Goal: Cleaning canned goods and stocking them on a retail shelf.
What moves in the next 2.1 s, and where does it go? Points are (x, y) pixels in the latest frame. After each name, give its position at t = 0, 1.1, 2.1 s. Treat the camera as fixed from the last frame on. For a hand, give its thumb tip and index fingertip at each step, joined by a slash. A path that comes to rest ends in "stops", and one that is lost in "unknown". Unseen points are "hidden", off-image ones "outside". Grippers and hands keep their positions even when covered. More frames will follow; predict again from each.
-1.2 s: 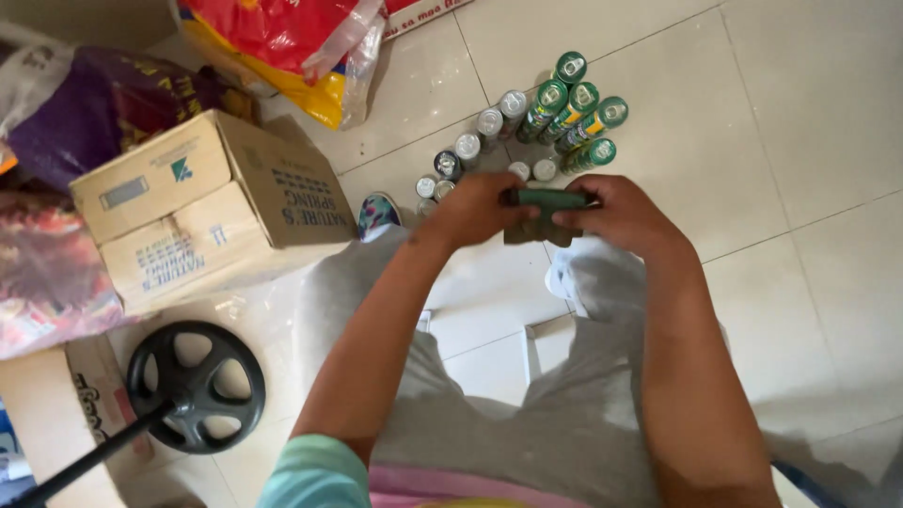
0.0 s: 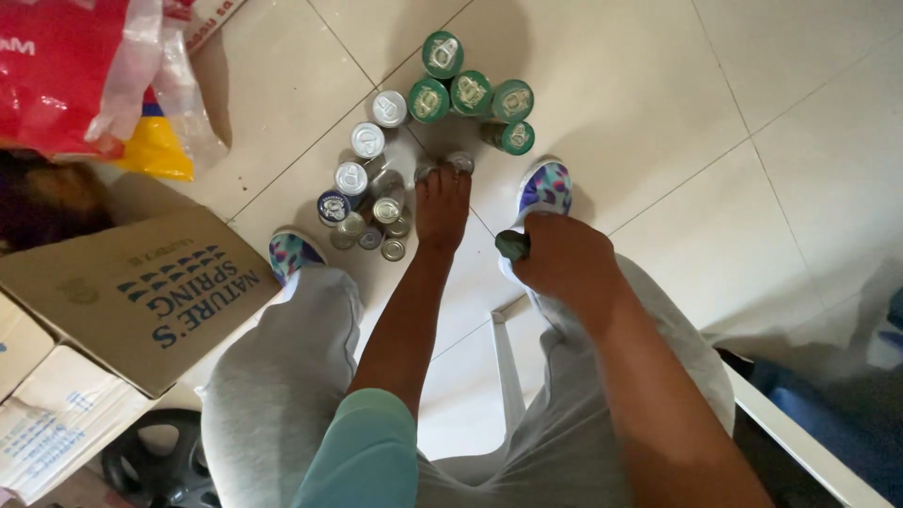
dark green cloth: (512, 246) (504, 200) (519, 207)
small metal-topped can: hidden (413, 233) (447, 217)
left hand: (470, 208)/(460, 172) (423, 253)/(408, 212) (443, 207)/(432, 192)
right hand: (521, 255)/(527, 239) (501, 225)/(529, 207) (522, 226)/(542, 209)

